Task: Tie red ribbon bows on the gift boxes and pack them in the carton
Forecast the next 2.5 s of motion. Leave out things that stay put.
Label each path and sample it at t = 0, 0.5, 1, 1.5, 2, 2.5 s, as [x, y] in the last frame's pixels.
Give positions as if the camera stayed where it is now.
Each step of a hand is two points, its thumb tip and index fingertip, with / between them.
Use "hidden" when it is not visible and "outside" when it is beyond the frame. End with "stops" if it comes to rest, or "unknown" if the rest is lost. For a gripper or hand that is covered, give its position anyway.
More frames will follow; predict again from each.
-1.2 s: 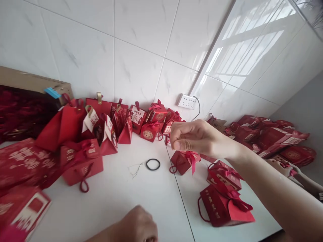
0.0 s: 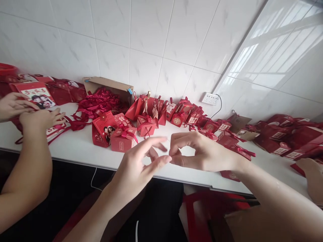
left hand: [166, 156]/[165, 143] [166, 155]/[165, 164] [161, 150]/[159, 158] [182, 160]/[179, 163] [177, 158]/[171, 161] [178, 157]/[171, 161]
right hand: [172, 161]/[174, 166] [205, 147]/[205, 152] [212, 137]/[213, 142] [174, 131]/[174, 134] [171, 132]/[169, 134] [171, 143]/[170, 138]

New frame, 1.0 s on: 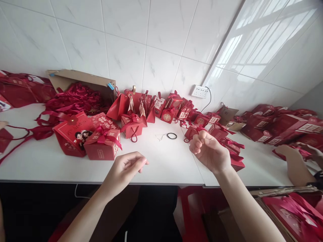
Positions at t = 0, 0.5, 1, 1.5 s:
left hand: [146, 158]/[145, 168] [173, 162]/[170, 166] [168, 159]/[161, 164] [169, 159]/[161, 163]
right hand: [205, 139]/[206, 144] [164, 130]/[164, 133] [161, 130]/[159, 132] [162, 142]/[160, 137]

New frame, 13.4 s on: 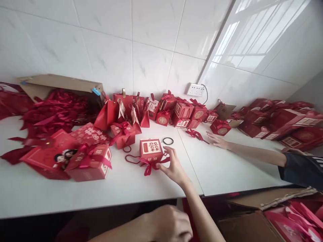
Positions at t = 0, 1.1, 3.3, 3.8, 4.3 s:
red gift box with bow and double-happiness label: [151, 153] [185, 176] stops
red gift box with bow and cord handle: [123, 134] [116, 138] [158, 178] [156, 176] [147, 182]
red triangular box with cartoon and white flap: [135, 120] [135, 120] [134, 124] [164, 126] [154, 126]
right hand: [158, 164]/[162, 148] [179, 176]/[178, 164] [132, 120]/[136, 121] [167, 122]/[169, 124] [149, 119]/[155, 123]

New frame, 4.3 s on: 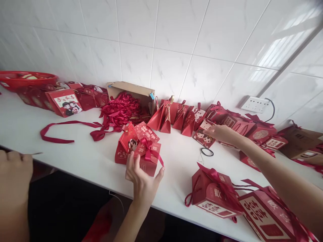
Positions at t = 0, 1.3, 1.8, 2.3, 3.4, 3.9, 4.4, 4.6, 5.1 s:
red gift box with bow and cord handle: [215, 193] [186, 131] [181, 130] [181, 130] [181, 130] [181, 130] [181, 130] hidden hidden
red hexagonal gift box with satin bow: [147, 157] [179, 188] [181, 189] [179, 188] [182, 197] [183, 195] [182, 193] [181, 196] [193, 191]
red floral gift box with lettering: [146, 132] [146, 132] [141, 130] [173, 140] [174, 136] stops
left hand: [160, 165]/[140, 156] [178, 212]/[164, 175] [179, 209]/[163, 176] [179, 209]/[163, 175] [177, 216]/[164, 178] [168, 200]/[165, 179] [175, 207]/[165, 179] [177, 218]/[164, 178] [197, 220]/[185, 176]
right hand: [203, 125]/[209, 131] [163, 139]/[164, 133] [152, 137]/[152, 139] [169, 125]/[168, 125] [160, 115]/[161, 118] [172, 107]/[173, 112] [151, 118]/[155, 125] [159, 136]/[165, 142] [215, 197]/[211, 190]

